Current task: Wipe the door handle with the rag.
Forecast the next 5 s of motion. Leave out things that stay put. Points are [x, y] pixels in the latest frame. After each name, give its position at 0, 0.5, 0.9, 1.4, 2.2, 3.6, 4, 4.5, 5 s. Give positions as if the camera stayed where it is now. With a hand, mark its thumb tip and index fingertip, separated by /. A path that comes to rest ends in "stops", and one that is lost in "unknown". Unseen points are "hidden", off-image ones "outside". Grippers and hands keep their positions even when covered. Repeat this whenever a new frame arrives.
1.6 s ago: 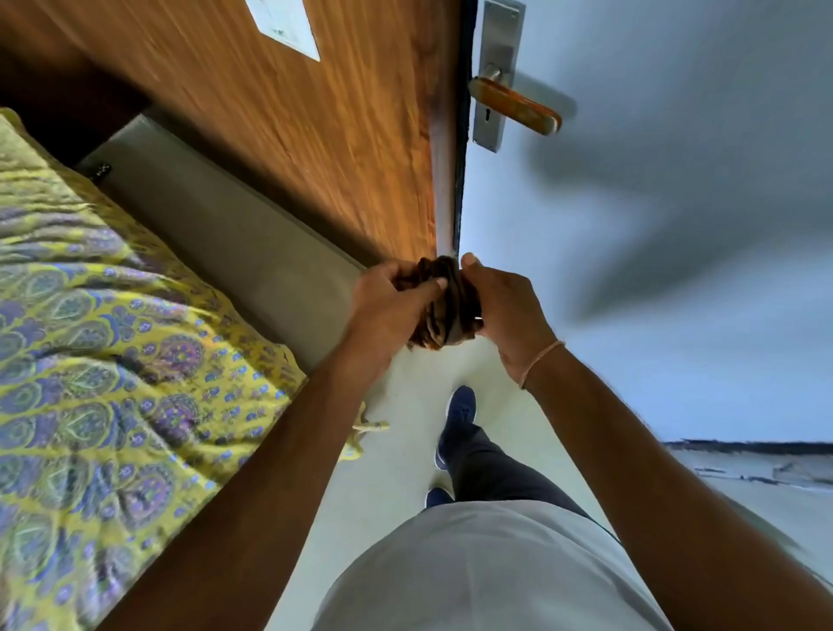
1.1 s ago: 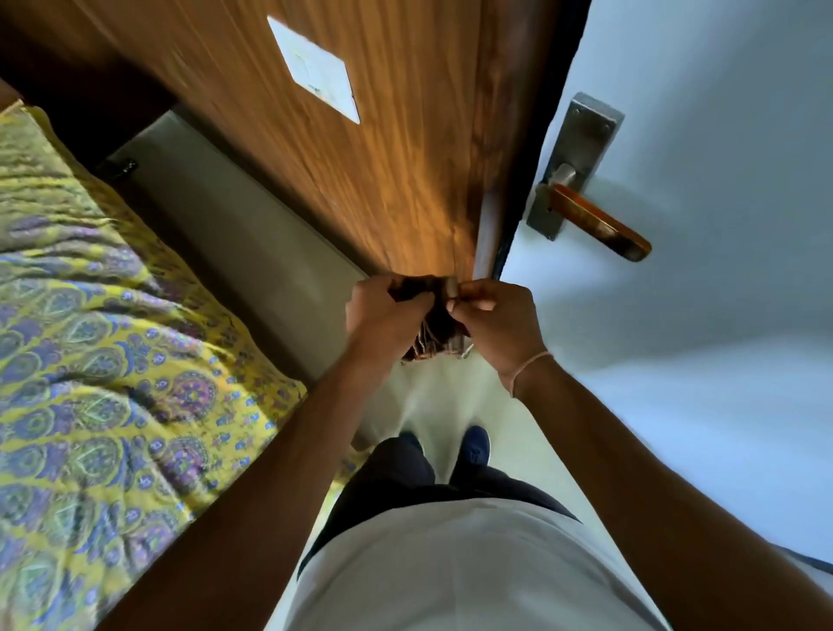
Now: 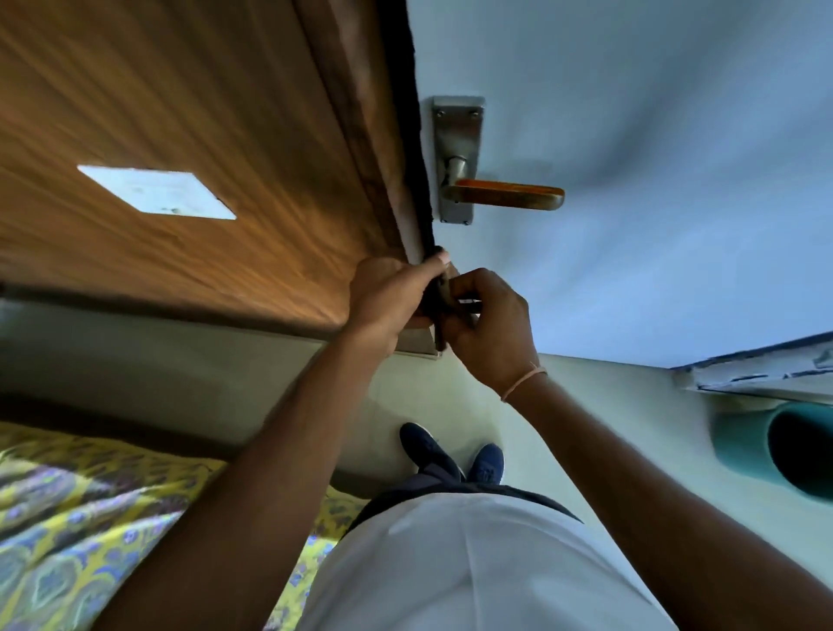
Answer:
brown rag: [440, 302] [470, 292] [467, 268] [439, 180] [548, 179] [537, 181] [478, 193] [510, 190] [527, 192]
left hand: [447, 255]/[437, 287] [445, 230]/[440, 237] [401, 235]/[387, 181] [392, 184]/[330, 104] [393, 186]/[337, 114] [395, 192]/[341, 115] stops
right hand: [443, 314]/[451, 295] [471, 299]/[498, 266] [469, 261]/[477, 239] [464, 195]/[458, 177] [524, 214]/[519, 162] [508, 221]/[508, 162] [460, 218]/[459, 191] [503, 200]/[501, 199] [524, 198]/[517, 181]

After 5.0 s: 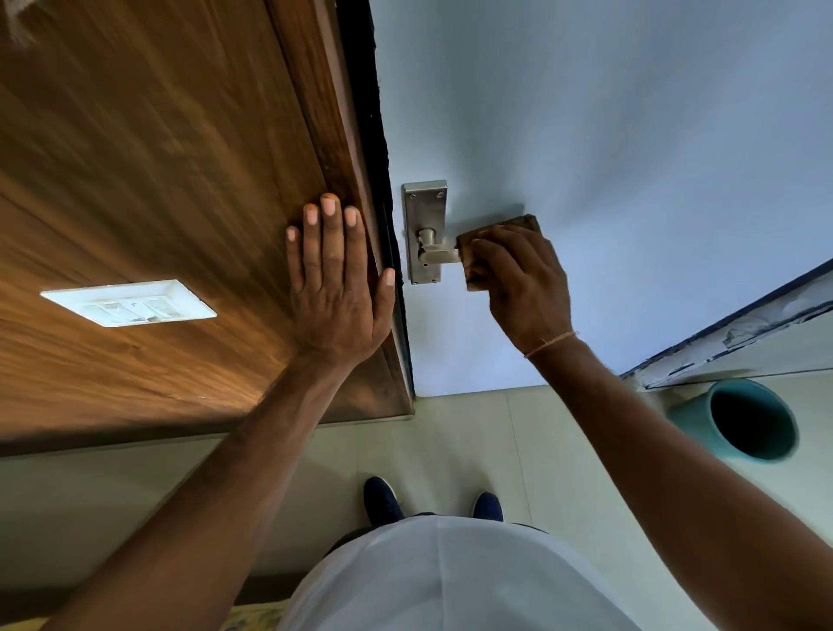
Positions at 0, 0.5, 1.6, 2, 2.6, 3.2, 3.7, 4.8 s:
brown rag: [495, 247] [492, 242] [501, 238] [502, 254] [458, 299] [432, 281] [428, 288] [426, 306]
right hand: [494, 252]/[485, 240] [489, 253]/[480, 235] [493, 251]/[479, 232] [505, 258]/[498, 230] [479, 301]/[472, 279] [449, 275]/[415, 257] [446, 286]/[430, 262] [445, 303]/[425, 292]

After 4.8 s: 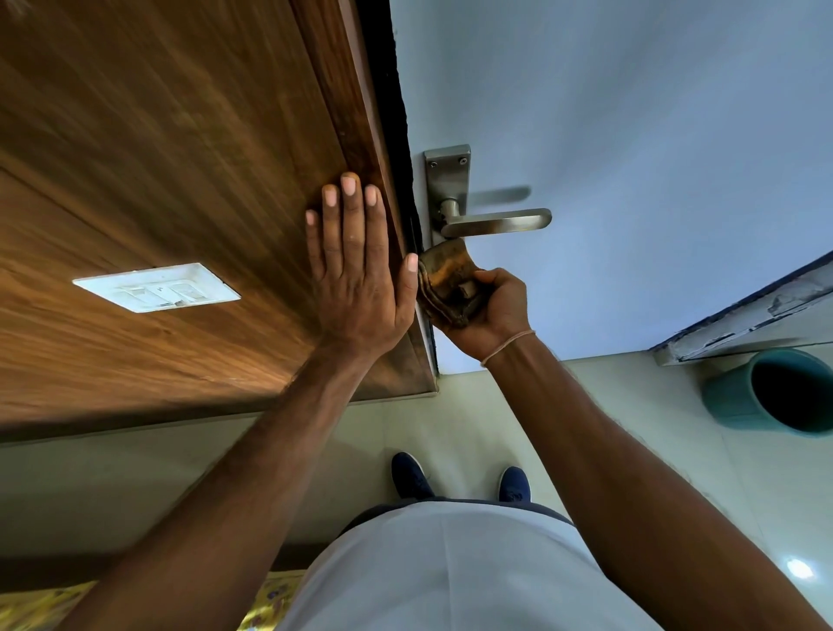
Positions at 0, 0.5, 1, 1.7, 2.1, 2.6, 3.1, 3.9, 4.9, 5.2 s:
brown rag: [450, 281] [467, 251] [470, 230] [454, 229] [468, 231] [530, 222] [518, 220] [449, 224] [445, 230] [465, 227]
right hand: [470, 278]/[449, 267] [507, 274]/[490, 241] [469, 251]/[476, 222] [448, 250]/[442, 226] [461, 244]/[459, 219] [527, 246]/[530, 210] [519, 229]/[525, 211] [458, 230]/[439, 216] [449, 243]/[432, 241] [488, 234]/[469, 201]

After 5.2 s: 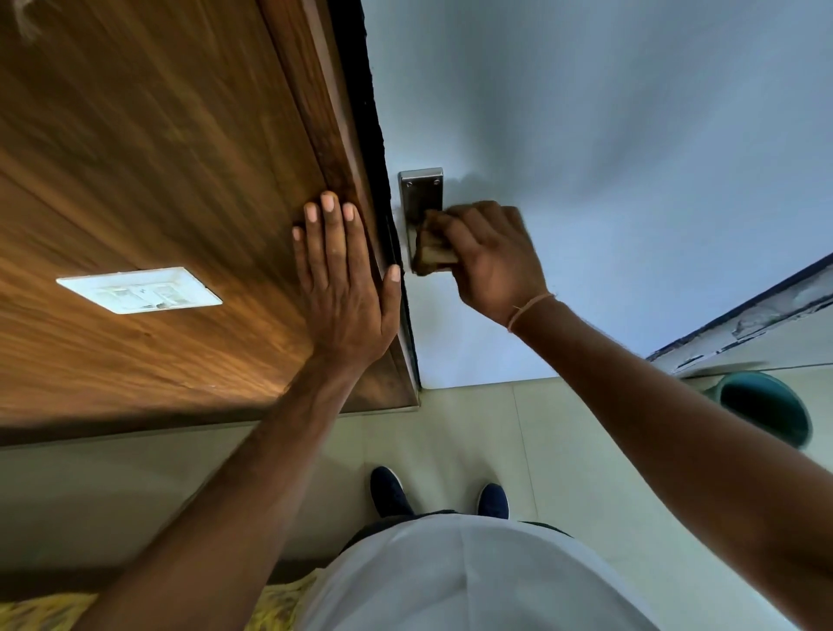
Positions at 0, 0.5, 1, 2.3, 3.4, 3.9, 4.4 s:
brown rag: [439, 243] [437, 243] [456, 243] [478, 256] [412, 249] [444, 257] [503, 249]
right hand: [460, 251]/[443, 220] [465, 259]/[459, 228] [452, 250]/[461, 234] [480, 268]/[477, 245] [413, 273]/[401, 248] [453, 275]/[453, 239] [517, 266]/[515, 223]

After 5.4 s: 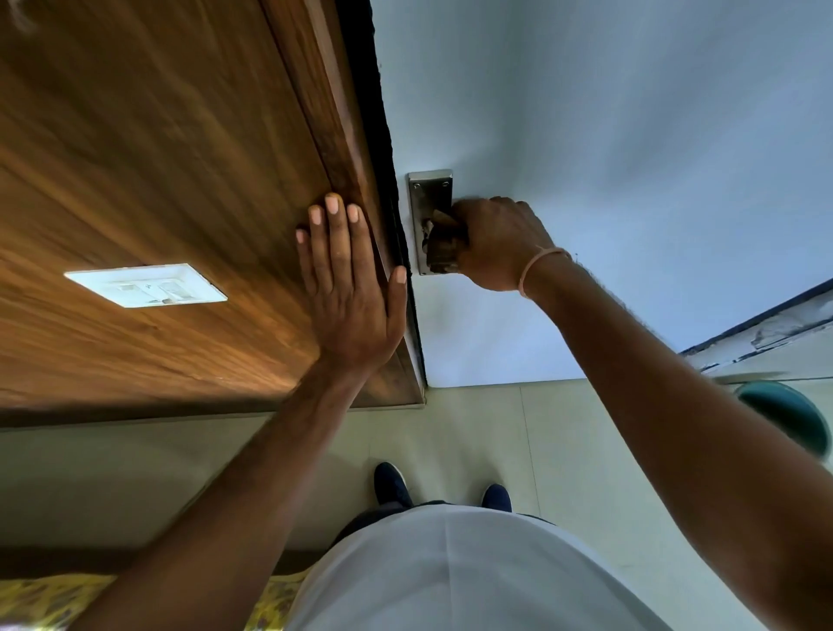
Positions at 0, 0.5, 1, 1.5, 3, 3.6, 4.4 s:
brown rag: [444, 239] [441, 242] [452, 251] [413, 256] [447, 252] [505, 262] [501, 260]
right hand: [450, 240]/[457, 241] [441, 227]/[456, 234] [484, 247]/[456, 232] [429, 267]/[418, 259] [453, 255]/[459, 241] [483, 252]/[499, 252] [507, 269]/[510, 250]

